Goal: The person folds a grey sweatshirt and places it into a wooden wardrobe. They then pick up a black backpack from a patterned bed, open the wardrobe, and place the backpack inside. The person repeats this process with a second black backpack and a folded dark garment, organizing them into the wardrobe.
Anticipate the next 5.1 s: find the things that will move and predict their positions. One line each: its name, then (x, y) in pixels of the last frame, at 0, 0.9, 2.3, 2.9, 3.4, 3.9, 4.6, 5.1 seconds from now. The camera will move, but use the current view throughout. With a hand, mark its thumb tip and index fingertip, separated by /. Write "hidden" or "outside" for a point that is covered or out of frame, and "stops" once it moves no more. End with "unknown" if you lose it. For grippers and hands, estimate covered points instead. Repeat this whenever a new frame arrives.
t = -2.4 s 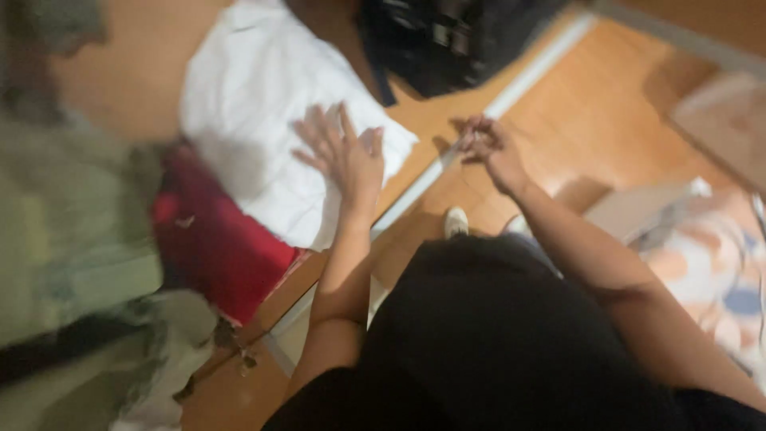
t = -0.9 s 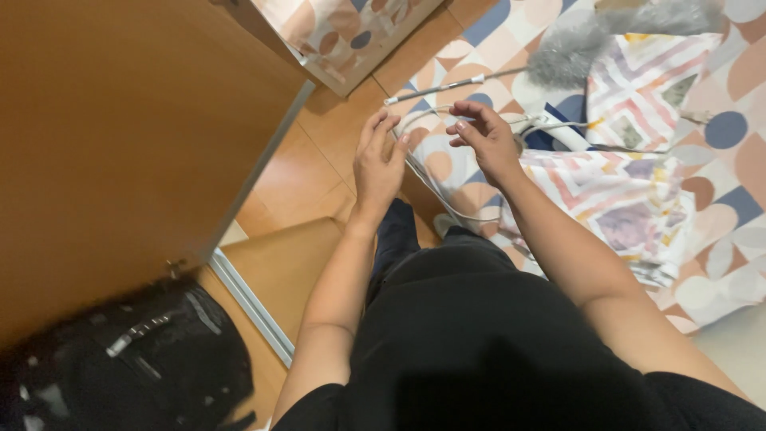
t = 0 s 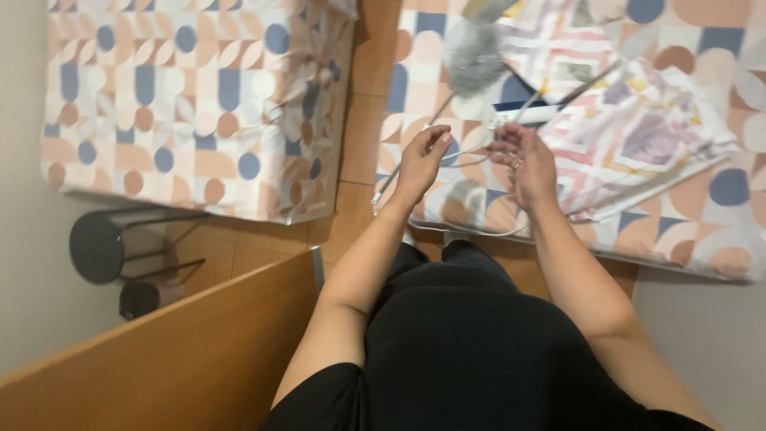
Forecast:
left hand: (449, 138)/(450, 131) (459, 79)/(467, 72) outside outside outside outside outside outside
right hand: (532, 129)/(507, 127) (522, 78)/(496, 68) outside outside outside outside outside outside

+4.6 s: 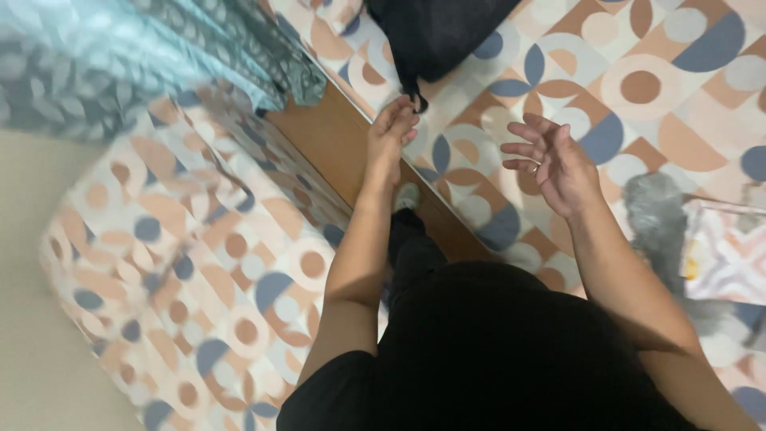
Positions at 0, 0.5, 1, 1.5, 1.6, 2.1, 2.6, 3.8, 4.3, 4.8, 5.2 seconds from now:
plain black backpack: (437, 26) outside (503, 3) (598, 156) (622, 194) (637, 210) (648, 188) (599, 222) (602, 245) (611, 257) (609, 229)
left hand: (407, 111)/(409, 98) outside outside (732, 127)/(740, 99) (698, 167)/(715, 135) (614, 227)/(618, 225) (625, 259)/(632, 257) (689, 133)/(677, 131) (517, 232)/(533, 214) (626, 197)/(626, 198) (673, 146)/(662, 155)
right hand: (570, 126)/(524, 119) (489, 18)/(472, 31) (507, 35)/(548, 13) (635, 146)/(658, 155) (655, 195)/(667, 217) (669, 247)/(678, 265) (640, 261)/(666, 252) (629, 277)/(639, 280) unknown

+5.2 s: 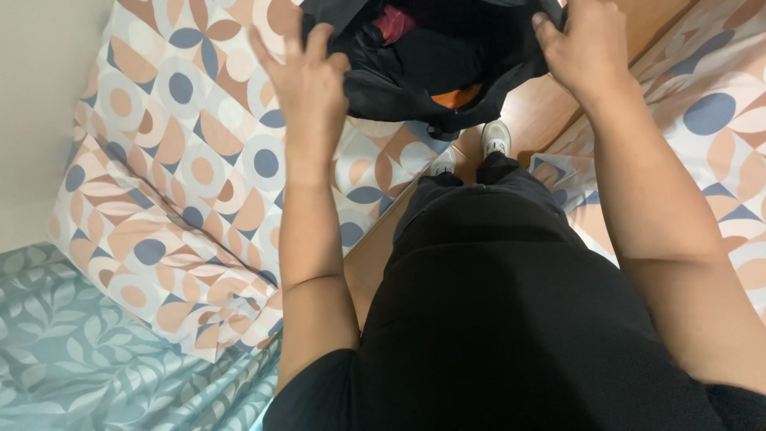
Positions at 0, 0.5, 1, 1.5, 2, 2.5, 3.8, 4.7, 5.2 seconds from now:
plain black backpack: (437, 54) (487, 73) (454, 74) (436, 66) (419, 59) (403, 52) (361, 38) (422, 30) outside
left hand: (336, 68)/(347, 73) (437, 144)/(435, 133) (364, 67)/(371, 25) unknown
right hand: (547, 22)/(559, 15) (588, 84)/(602, 53) (543, 105)/(550, 34) (535, 65)/(553, 7) (497, 67)/(491, 28) (450, 11)/(466, 5) (441, 39)/(444, 22) (458, 30)/(462, 24) outside

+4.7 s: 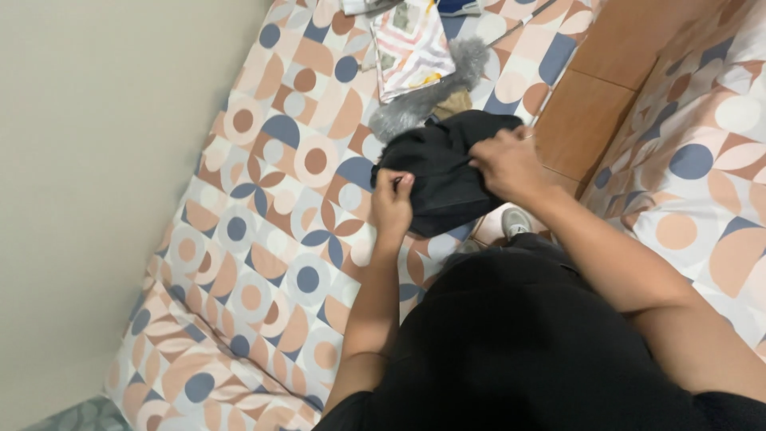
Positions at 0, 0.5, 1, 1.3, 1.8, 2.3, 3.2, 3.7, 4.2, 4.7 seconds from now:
plain black backpack: (445, 170) (547, 108) outside outside outside outside outside outside outside outside
left hand: (409, 172)/(403, 176) (434, 141)/(433, 142) (669, 19)/outside outside outside outside outside outside outside outside
right hand: (473, 165)/(475, 161) (611, 46)/(621, 38) outside outside outside outside outside outside outside outside

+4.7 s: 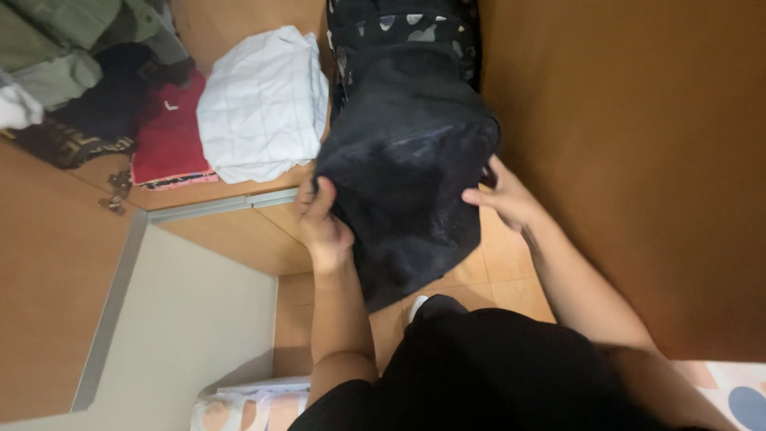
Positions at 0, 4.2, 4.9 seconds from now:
plain black backpack: (405, 186) outside outside
black backpack with camouflage trim: (401, 30) (401, 30) (382, 4)
left hand: (328, 177)/(333, 159) outside outside

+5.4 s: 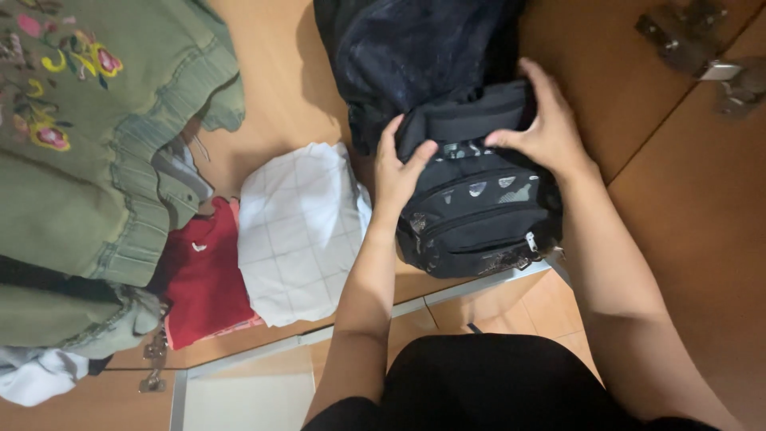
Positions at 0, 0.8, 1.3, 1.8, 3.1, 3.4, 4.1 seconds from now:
plain black backpack: (413, 50) (413, 50) outside outside (399, 78) stops
black backpack with camouflage trim: (476, 192) (474, 157) (471, 149) stops
left hand: (431, 141)/(403, 116) (398, 92)/(386, 94) (352, 7)/(335, 3) outside (439, 96)/(423, 85) (512, 161)/(497, 135) outside
right hand: (487, 140)/(534, 52) (494, 111)/(524, 30) outside outside unknown

